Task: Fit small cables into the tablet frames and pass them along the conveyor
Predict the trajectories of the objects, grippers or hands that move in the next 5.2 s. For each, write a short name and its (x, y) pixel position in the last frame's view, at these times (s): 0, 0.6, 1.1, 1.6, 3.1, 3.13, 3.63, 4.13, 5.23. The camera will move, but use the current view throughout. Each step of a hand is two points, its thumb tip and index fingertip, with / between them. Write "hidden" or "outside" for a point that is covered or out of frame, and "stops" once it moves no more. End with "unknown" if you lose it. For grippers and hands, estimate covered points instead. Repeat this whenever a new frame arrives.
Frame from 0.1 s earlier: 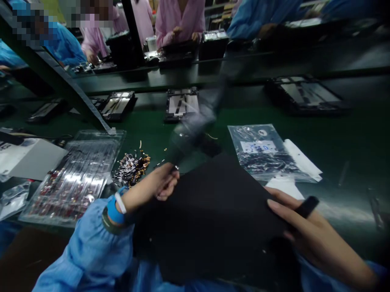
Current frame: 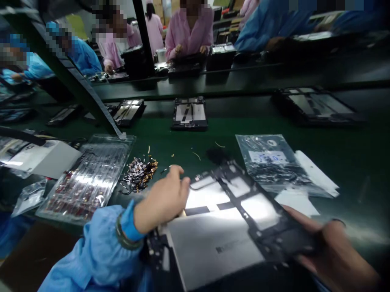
black tablet frame with screen: (222, 227) (232, 149) (237, 110) (246, 110) stops
black tablet frame with screen: (190, 113) (190, 113) (179, 106) (216, 181) (209, 222) stops
black tweezers: hidden hidden hidden outside (343, 198) (342, 198) (353, 204) (235, 189) (238, 163)
left hand: (187, 178)/(186, 178) (172, 122)/(162, 121) (168, 106)/(168, 108) (166, 145)/(167, 149) (177, 177)/(171, 174) (177, 177)/(171, 174) (176, 178)/(173, 170) (221, 230)/(206, 209) (156, 202)/(160, 198)

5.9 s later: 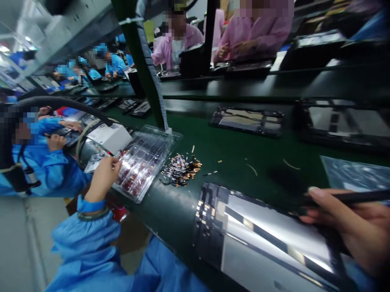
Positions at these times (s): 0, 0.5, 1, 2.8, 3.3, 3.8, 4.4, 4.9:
black tweezers: hidden hidden (305, 234) (296, 230) (281, 233) (272, 233) hidden hidden
small flex cable: hidden hidden (187, 171) (218, 206) hidden hidden hidden hidden
left hand: (122, 162)/(120, 163) (130, 151)/(130, 150) (186, 175)/(187, 172) (188, 190)/(191, 193) unknown

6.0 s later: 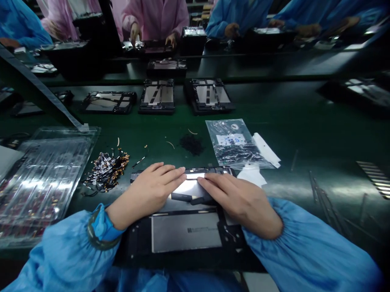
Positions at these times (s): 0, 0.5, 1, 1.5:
black tablet frame with screen: (184, 213) (184, 213) (186, 212) (98, 152)
black tweezers: hidden hidden (260, 197) (253, 204)
left hand: (169, 186)/(185, 178) (169, 185)/(185, 179) (179, 175)/(176, 171) (155, 168)/(147, 202)
right hand: (216, 185)/(201, 179) (213, 185)/(200, 178) (247, 189)/(239, 184) (235, 205)/(232, 198)

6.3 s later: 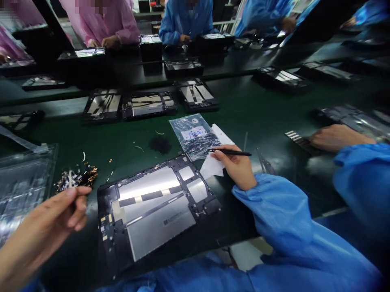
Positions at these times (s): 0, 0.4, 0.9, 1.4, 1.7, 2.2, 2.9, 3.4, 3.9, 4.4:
black tweezers: (230, 152) (231, 152) (178, 168) (156, 170) (162, 157) (166, 161) (143, 224) (148, 184) (135, 214) (123, 258)
small flex cable: (71, 185) (95, 181) (144, 187) (125, 197) (119, 192) (126, 192) (135, 194) (128, 215) (117, 209) (105, 227)
left hand: (89, 188)/(92, 190) (108, 185)/(113, 185) (149, 188)/(162, 184) (130, 195)/(144, 194) (124, 190)/(136, 186) (129, 193)/(142, 192) (130, 206)/(140, 212) (132, 207)/(147, 209) (128, 211)/(134, 210) (100, 220)/(102, 224)
right hand: (216, 152)/(216, 149) (217, 151)/(218, 150) (161, 176)/(168, 175) (146, 167)/(155, 171) (144, 162)/(153, 163) (152, 163)/(144, 167) (142, 197)/(140, 199) (126, 194)/(128, 192) (118, 204)/(109, 205) (113, 228)/(106, 236)

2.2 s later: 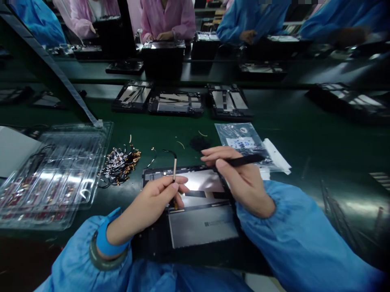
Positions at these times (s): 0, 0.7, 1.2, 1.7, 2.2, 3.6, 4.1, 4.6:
black tweezers: (235, 162) (197, 217) (214, 180) (200, 205) (187, 242) (207, 184) (201, 189) (201, 190)
small flex cable: (175, 180) (187, 185) (182, 202) (174, 193) (163, 206) hidden hidden hidden
left hand: (180, 182)/(188, 184) (180, 195)/(187, 203) (192, 197)/(200, 204) (181, 199)/(186, 200) (155, 198)/(158, 203) unknown
right hand: (214, 160)/(203, 162) (199, 190)/(193, 191) (190, 183)/(185, 181) (180, 190)/(172, 188) (175, 210)/(167, 215) (208, 169)/(198, 165) (208, 176)/(197, 170) (209, 176)/(198, 170)

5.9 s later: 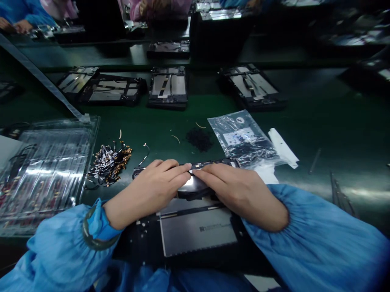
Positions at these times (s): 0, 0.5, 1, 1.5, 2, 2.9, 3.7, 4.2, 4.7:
black tablet frame with screen: (190, 211) (190, 211) (190, 211) (190, 211) (198, 208) (193, 204) (183, 205) (61, 131) (132, 177)
black foam sheet: hidden hidden hidden hidden hidden hidden hidden (184, 218) (209, 218)
black tweezers: hidden hidden hidden hidden (279, 203) (382, 234) (266, 200) (314, 158) (256, 197)
small flex cable: (191, 171) (198, 173) (199, 172) (204, 172) (203, 171) (198, 166) (192, 167) hidden hidden
left hand: (176, 182)/(187, 179) (178, 182)/(192, 174) (178, 182)/(192, 173) (177, 181)/(192, 175) (186, 172)/(181, 163) (179, 159)/(170, 148) (174, 159)/(168, 148) (146, 139)/(156, 160) (187, 198)/(149, 219)
right hand: (212, 177)/(196, 173) (225, 182)/(209, 178) (221, 180)/(209, 174) (254, 184)/(229, 172) (257, 194)/(250, 196) outside/(298, 201) (222, 181)/(221, 178) (291, 147)/(271, 153) (232, 197)/(238, 195)

